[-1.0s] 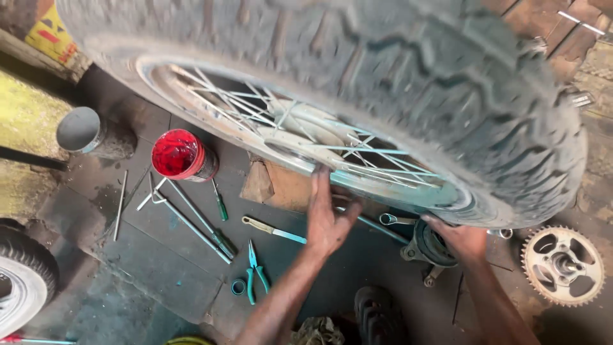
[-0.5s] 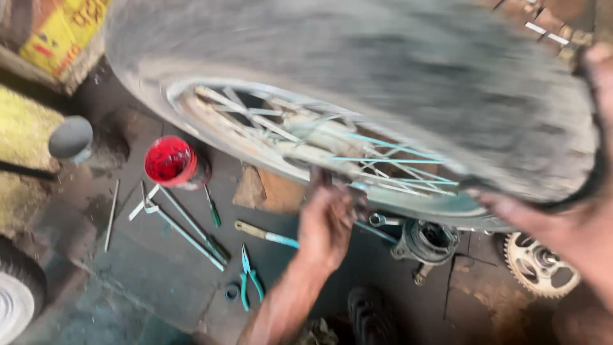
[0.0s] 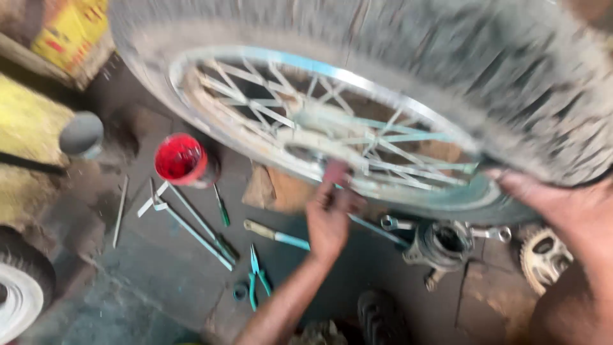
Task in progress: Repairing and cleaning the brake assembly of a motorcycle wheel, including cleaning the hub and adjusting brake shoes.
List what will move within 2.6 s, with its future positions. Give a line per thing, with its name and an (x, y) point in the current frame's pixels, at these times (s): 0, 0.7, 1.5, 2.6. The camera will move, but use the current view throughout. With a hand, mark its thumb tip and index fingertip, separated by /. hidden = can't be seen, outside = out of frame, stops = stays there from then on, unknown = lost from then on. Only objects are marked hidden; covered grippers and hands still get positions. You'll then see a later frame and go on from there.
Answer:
spoked motorcycle wheel: (335, 115) (347, 106) (336, 110) (340, 120)
dirty grey rag: (321, 335) (321, 335) (291, 138) (309, 171)
small red and green sandpaper piece: (335, 173) (339, 198) (344, 226) hidden
left hand: (352, 191)/(345, 170) outside/(323, 337) (292, 162)/(290, 152) (314, 172)/(313, 153)
right hand: (493, 167)/(525, 117) (532, 141)/(513, 125) (509, 156)/(483, 163) (526, 183)/(503, 183)

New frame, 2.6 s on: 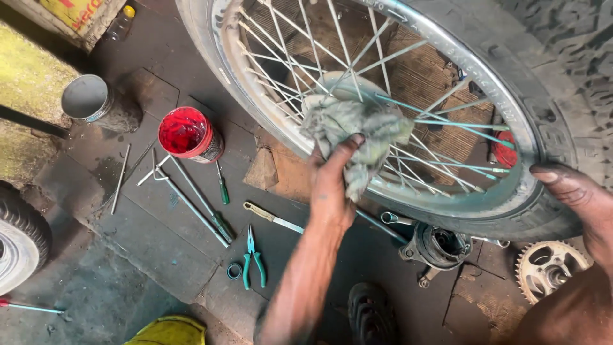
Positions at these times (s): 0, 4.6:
spoked motorcycle wheel: (369, 101) (486, 142)
dirty grey rag: (356, 134) (249, 166)
left hand: (347, 144)/(343, 128) (208, 160)/(222, 117)
right hand: (552, 178)/(527, 177) outside

